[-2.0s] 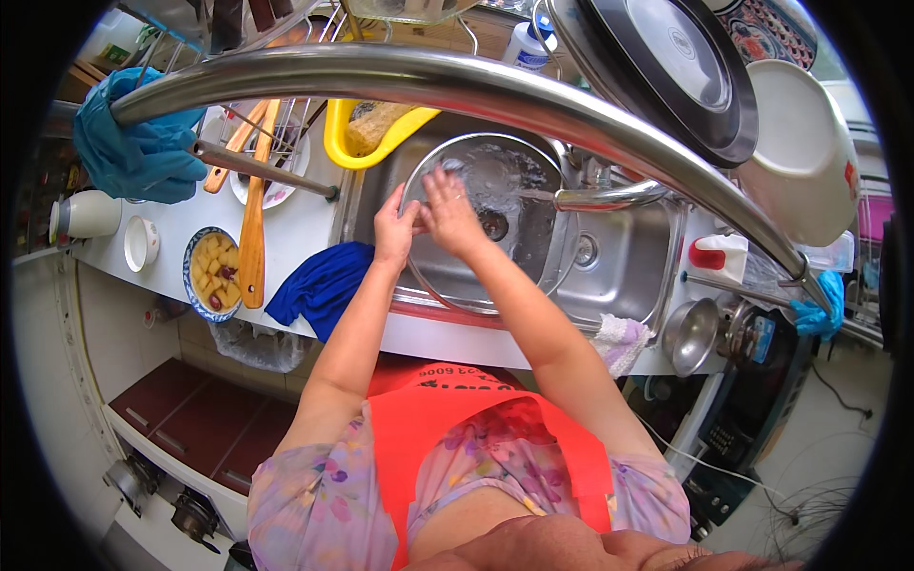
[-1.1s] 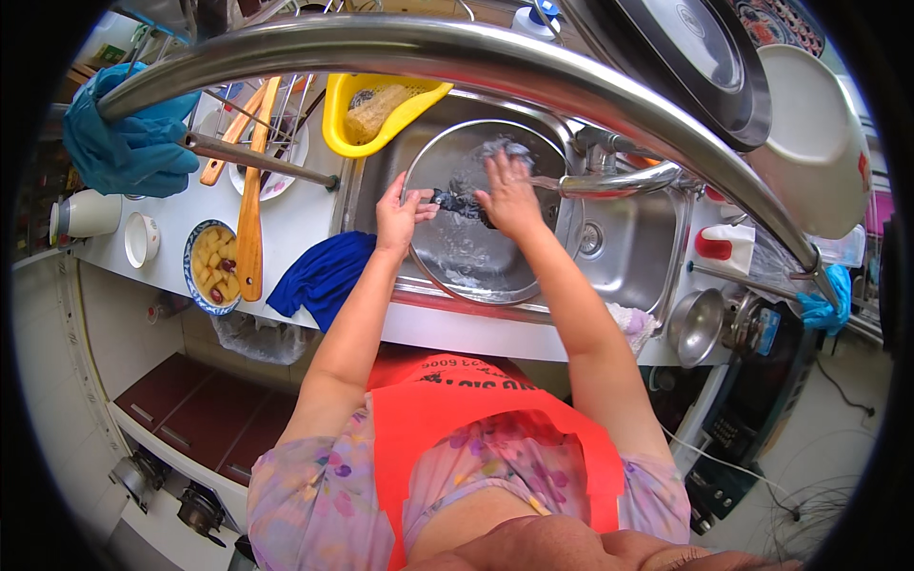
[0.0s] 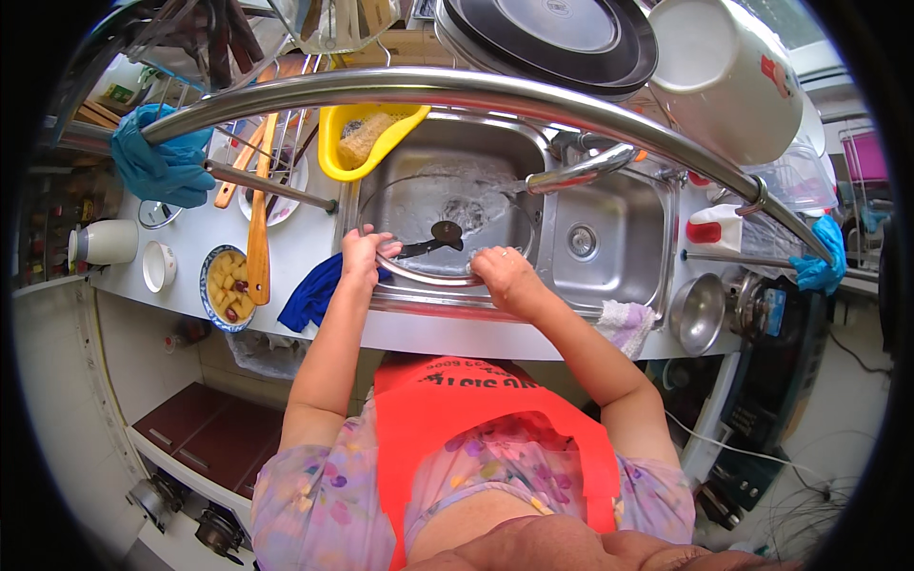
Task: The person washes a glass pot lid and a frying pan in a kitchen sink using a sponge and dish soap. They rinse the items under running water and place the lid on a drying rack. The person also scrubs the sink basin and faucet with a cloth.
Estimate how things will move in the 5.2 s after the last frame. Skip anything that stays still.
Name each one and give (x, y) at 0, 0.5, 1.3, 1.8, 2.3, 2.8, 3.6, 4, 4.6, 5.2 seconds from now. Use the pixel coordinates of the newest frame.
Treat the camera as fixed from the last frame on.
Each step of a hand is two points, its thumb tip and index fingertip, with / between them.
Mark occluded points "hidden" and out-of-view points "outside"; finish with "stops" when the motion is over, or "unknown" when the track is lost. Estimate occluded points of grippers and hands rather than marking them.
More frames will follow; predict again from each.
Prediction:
glass pot lid with black handle: (448, 228) (443, 207) (483, 208) (473, 211) (471, 214) (469, 216) (462, 218) (464, 218) (452, 233) (437, 237)
gray mesh dishcloth: (483, 261) (457, 252) (509, 238) (498, 240) (519, 257) (550, 235) (555, 186) (576, 231) (577, 269) (587, 253)
chrome faucet: (581, 170) (581, 170) (581, 170) (581, 170) (581, 170) (581, 170) (566, 152) (584, 162) stops
left hand: (382, 236)/(370, 227) (436, 195)/(426, 185) (508, 210)/(504, 176) (456, 229)/(438, 219) (457, 241)/(444, 227) (453, 243)/(443, 228) (441, 240)/(429, 229) (441, 239)/(437, 230) (443, 239)/(442, 230) (431, 236)/(430, 226)
right hand: (484, 278)/(478, 271) (452, 264)/(454, 238) (503, 222)/(507, 200) (506, 252)/(503, 224) (533, 249)/(522, 248) (548, 222)/(553, 217) (545, 172)/(549, 172) (579, 218)/(590, 201) (591, 276)/(590, 266) (589, 259)/(597, 252)

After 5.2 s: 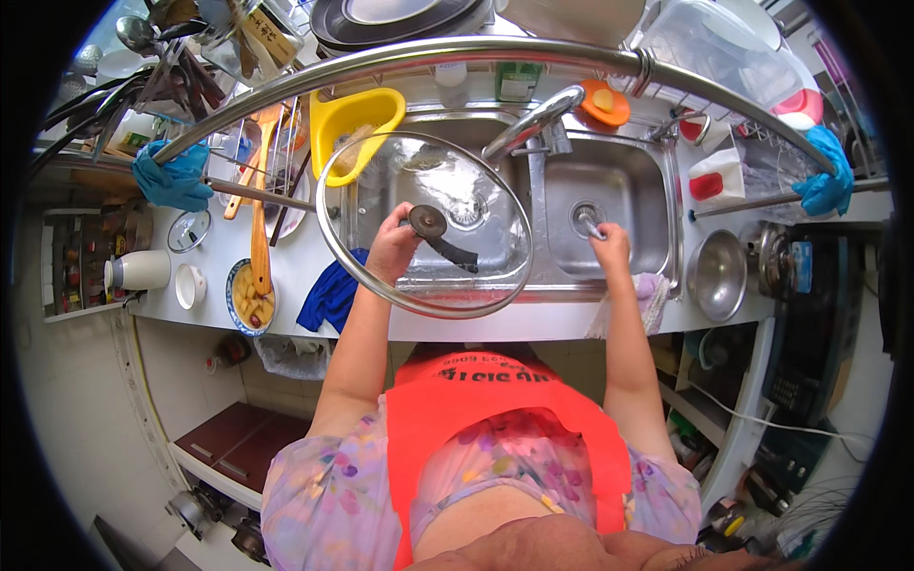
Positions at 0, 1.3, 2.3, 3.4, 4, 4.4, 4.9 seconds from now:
glass pot lid with black handle: (424, 224) (430, 209) (454, 228) (418, 271) (405, 287) (409, 276) (421, 274)
blue cloth: (330, 295) (330, 295) (330, 295) (330, 295) (330, 295) (346, 295) (396, 298)
gray mesh dishcloth: (591, 228) (523, 221) stops
left hand: (418, 224)/(417, 215) (412, 217)/(410, 215) (439, 239)/(420, 223) (418, 275)/(406, 254) (349, 282)/(338, 261) (349, 307)/(331, 283) (435, 345)/(425, 307)
right hand: (594, 234)/(602, 226) (523, 280)/(525, 238) (495, 309)/(490, 300) (503, 292)/(481, 272) (475, 301)/(464, 280) (465, 303)/(455, 279) (496, 319)/(487, 281)

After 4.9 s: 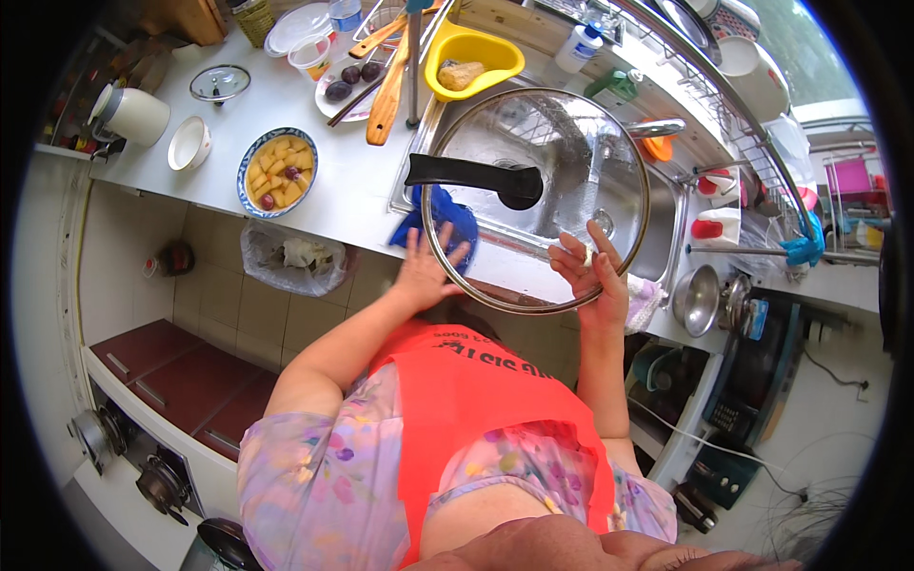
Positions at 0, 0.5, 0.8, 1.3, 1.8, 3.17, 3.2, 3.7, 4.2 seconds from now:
glass pot lid with black handle: (536, 198) (548, 202) (535, 205) (500, 211) (493, 206) (476, 299) (450, 311) (315, 547) outside
blue cloth: (438, 228) (524, 253) (421, 225) (399, 217) (393, 197) (389, 225) stops
left hand: (460, 288)/(467, 246) (517, 300)/(534, 273) (414, 257)/(418, 224) (401, 239)/(369, 211) (390, 202)/(370, 167) (470, 339)/(441, 327) (463, 351)/(435, 338) (333, 551)/(316, 531) outside
right hand: (605, 252)/(589, 225) (611, 254)/(596, 226) (597, 248)/(583, 224) (555, 248)/(548, 224) (542, 247)/(535, 221) (536, 357)/(515, 340) (528, 366)/(505, 353) outside (284, 517)/(280, 508)

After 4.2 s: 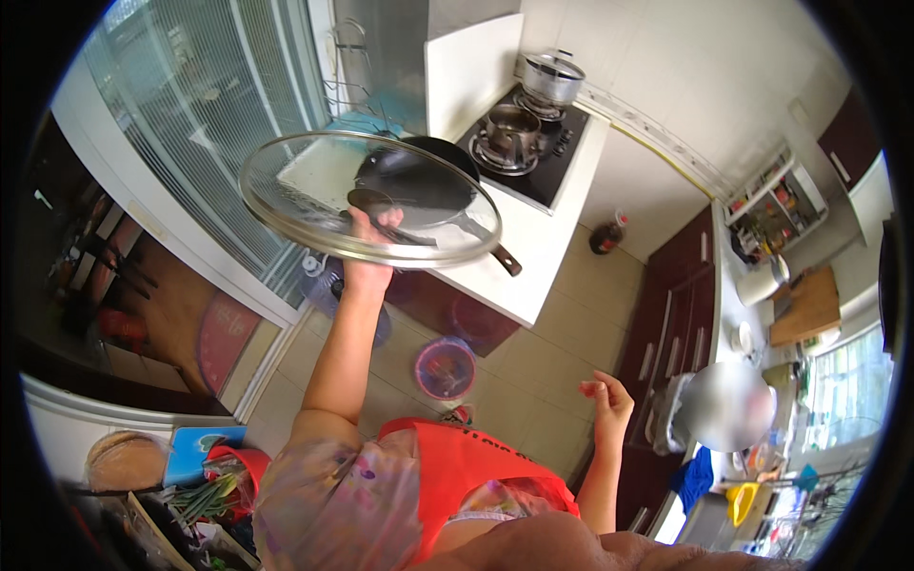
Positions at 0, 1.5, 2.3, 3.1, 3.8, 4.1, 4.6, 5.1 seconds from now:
glass pot lid with black handle: (371, 198) (332, 55) stops
left hand: (347, 211)/(375, 215) (318, 67)/(330, 80) (320, 100)/(324, 104) (357, 156)/(358, 158) (363, 158)/(365, 162) (357, 160)/(359, 164) (349, 187)/(348, 171) (313, 198)/(316, 189)
right hand: (601, 380)/(597, 373) (537, 292)/(531, 291) (529, 312)/(524, 316) (495, 330)/(512, 313) stops

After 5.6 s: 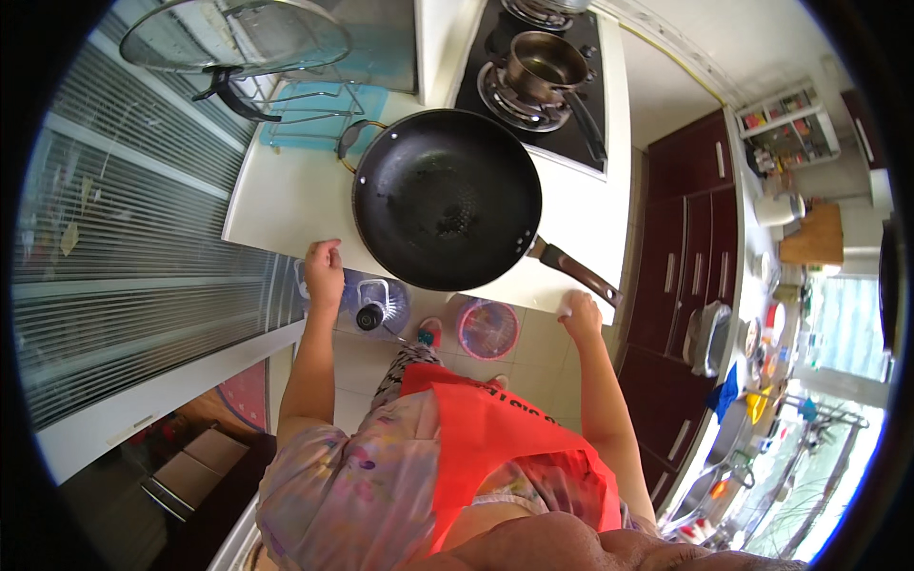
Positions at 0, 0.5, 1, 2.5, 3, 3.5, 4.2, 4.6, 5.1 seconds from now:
black frying pan: (446, 200) (446, 200) (446, 200) (446, 200) (446, 200) (446, 200) (446, 200) (446, 200) (472, 222)
left hand: (336, 253)/(338, 243) (461, 352)/(465, 350) (427, 228)/(406, 213) (415, 229)/(406, 213) (422, 228)/(409, 210) (416, 228)/(414, 218) (412, 206)/(406, 210) (476, 311)/(478, 314) (471, 375)/(467, 379)
right hand: (562, 321)/(572, 300) (559, 384)/(566, 374) (544, 462)/(548, 462) (538, 425)/(542, 425) (536, 418)/(541, 419) (546, 396)/(549, 392) (540, 405)/(544, 402) (585, 290)/(608, 263) (564, 331)/(572, 324)

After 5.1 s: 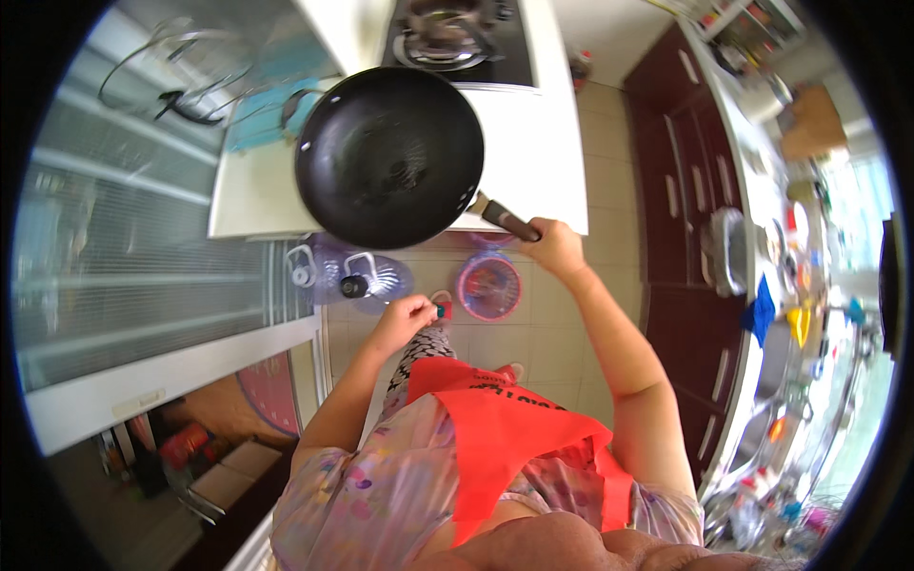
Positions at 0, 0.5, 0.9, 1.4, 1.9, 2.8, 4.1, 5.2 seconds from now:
black frying pan: (390, 157) (625, 321) (754, 398) (789, 374) (768, 352) (758, 353) stops
left hand: (433, 311)/(431, 317) (555, 401)/(548, 397) (643, 414)/(639, 409) (712, 349)/(707, 348) (773, 343)/(767, 347) (775, 347)/(772, 344) (770, 367)/(770, 369) (799, 360)/(801, 353)
right hand: (520, 243)/(531, 236) (625, 460)/(629, 457) (690, 484)/(689, 486) (773, 412)/(769, 417) (762, 374)/(757, 378) (769, 383)/(770, 383) unknown

